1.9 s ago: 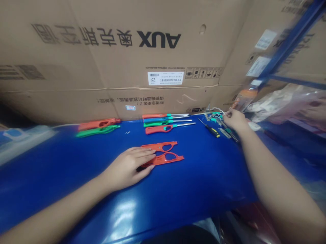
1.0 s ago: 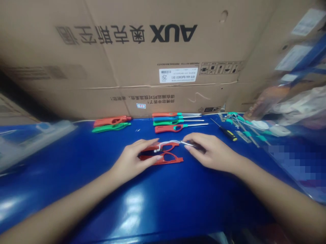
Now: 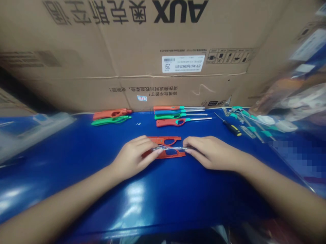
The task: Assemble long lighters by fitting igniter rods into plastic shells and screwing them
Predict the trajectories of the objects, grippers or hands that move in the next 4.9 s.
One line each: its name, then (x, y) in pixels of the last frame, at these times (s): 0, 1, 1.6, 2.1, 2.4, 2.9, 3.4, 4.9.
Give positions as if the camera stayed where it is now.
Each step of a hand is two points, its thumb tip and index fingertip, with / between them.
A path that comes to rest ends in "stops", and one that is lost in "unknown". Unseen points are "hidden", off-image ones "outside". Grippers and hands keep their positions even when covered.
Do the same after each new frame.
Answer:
metal igniter rod with wires and green tip: (184, 149) (186, 157) (187, 151) (186, 154) stops
left hand: (160, 152)/(160, 151) (162, 159)/(165, 156) (160, 153)/(166, 148) (161, 153)/(166, 150) (161, 153)/(166, 151) (161, 153)/(167, 151) (163, 154)/(169, 152) (164, 156)/(167, 156)
right hand: (188, 153)/(186, 153) (184, 163)/(193, 162) (188, 153)/(186, 154) (188, 154)/(185, 156) (187, 155)/(184, 156) (184, 154)/(185, 156) (185, 153)/(189, 156) (181, 158)/(178, 158)

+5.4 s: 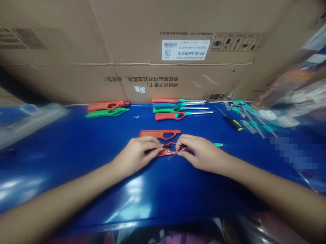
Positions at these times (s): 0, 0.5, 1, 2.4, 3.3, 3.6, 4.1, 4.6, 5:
metal igniter rod with wires and green tip: (183, 149) (184, 149) (183, 151) (185, 152) (185, 151) (185, 151) (189, 148) stops
left hand: (162, 149)/(166, 149) (162, 151)/(166, 150) (159, 156)/(164, 149) (164, 157)/(171, 152) (160, 156)/(171, 154) stops
right hand: (180, 152)/(178, 153) (181, 152)/(180, 153) (180, 163)/(181, 158) (177, 154)/(181, 152) (187, 158)/(186, 155) (191, 157)/(184, 154) (192, 152)/(187, 152) stops

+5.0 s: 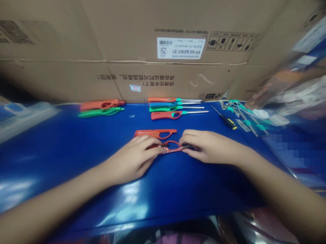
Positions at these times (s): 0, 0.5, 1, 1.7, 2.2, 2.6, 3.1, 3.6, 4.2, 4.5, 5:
red plastic lighter shell half: (164, 148) (166, 148) (166, 148) (166, 148) (166, 148) (165, 150) (165, 150) (165, 150) (161, 154) stops
metal igniter rod with wires and green tip: (185, 147) (193, 147) stops
small green plastic trigger: hidden hidden hidden hidden (231, 108) (229, 105) (186, 128) (188, 131) (173, 150) (171, 149) (169, 151)
left hand: (155, 156)/(167, 153) (156, 156)/(166, 151) (156, 155)/(166, 152) (156, 155)/(167, 152) (156, 156)/(167, 153) (155, 156)/(167, 153) (155, 157)/(167, 154) (156, 157)/(167, 152) (161, 157)/(167, 151) stops
right hand: (186, 150)/(182, 150) (227, 116)/(224, 113) (239, 121)/(239, 120) (234, 112)/(232, 108) (231, 111)/(233, 110) (233, 106)/(231, 109) (195, 133)/(190, 125) (190, 136)/(185, 131) (180, 150)/(180, 152) (179, 149)/(179, 152) (177, 153)/(177, 156)

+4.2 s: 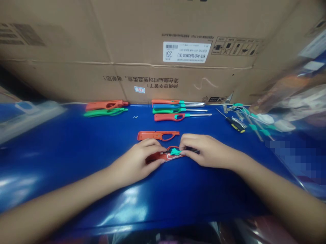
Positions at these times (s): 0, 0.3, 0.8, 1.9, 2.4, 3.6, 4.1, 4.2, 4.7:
left hand: (163, 159)/(169, 153) (164, 158)/(169, 152) (165, 159)/(170, 154) (165, 159)/(169, 151) (164, 161)/(173, 154) (159, 159)/(170, 152) (153, 160)/(165, 152) stops
right hand: (183, 152)/(183, 154) (181, 152)/(182, 154) (179, 155)/(180, 158) (182, 157)/(179, 159) (180, 163)/(176, 162) unknown

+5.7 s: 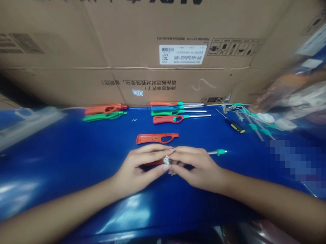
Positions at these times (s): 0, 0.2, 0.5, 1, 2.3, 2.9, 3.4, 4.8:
clear gas tank with white valve: (167, 161) (161, 152) (160, 149) (161, 154) (162, 157) stops
left hand: (167, 166)/(176, 152) (162, 156)/(170, 144) (161, 154)/(166, 142) (160, 158)/(167, 151) (161, 161)/(172, 151) stops
right hand: (170, 167)/(162, 167) (172, 165)/(165, 156) (175, 163)/(173, 163) (172, 161)/(174, 160) (172, 157)/(174, 157) stops

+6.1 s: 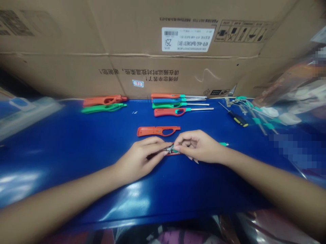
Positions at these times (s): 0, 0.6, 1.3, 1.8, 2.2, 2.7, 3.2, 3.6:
left hand: (165, 153)/(176, 146) (165, 152)/(170, 142) (165, 151)/(171, 145) (165, 152)/(172, 144) (165, 152)/(172, 145) (165, 152)/(172, 144) (166, 150)/(168, 143) (166, 151)/(167, 146)

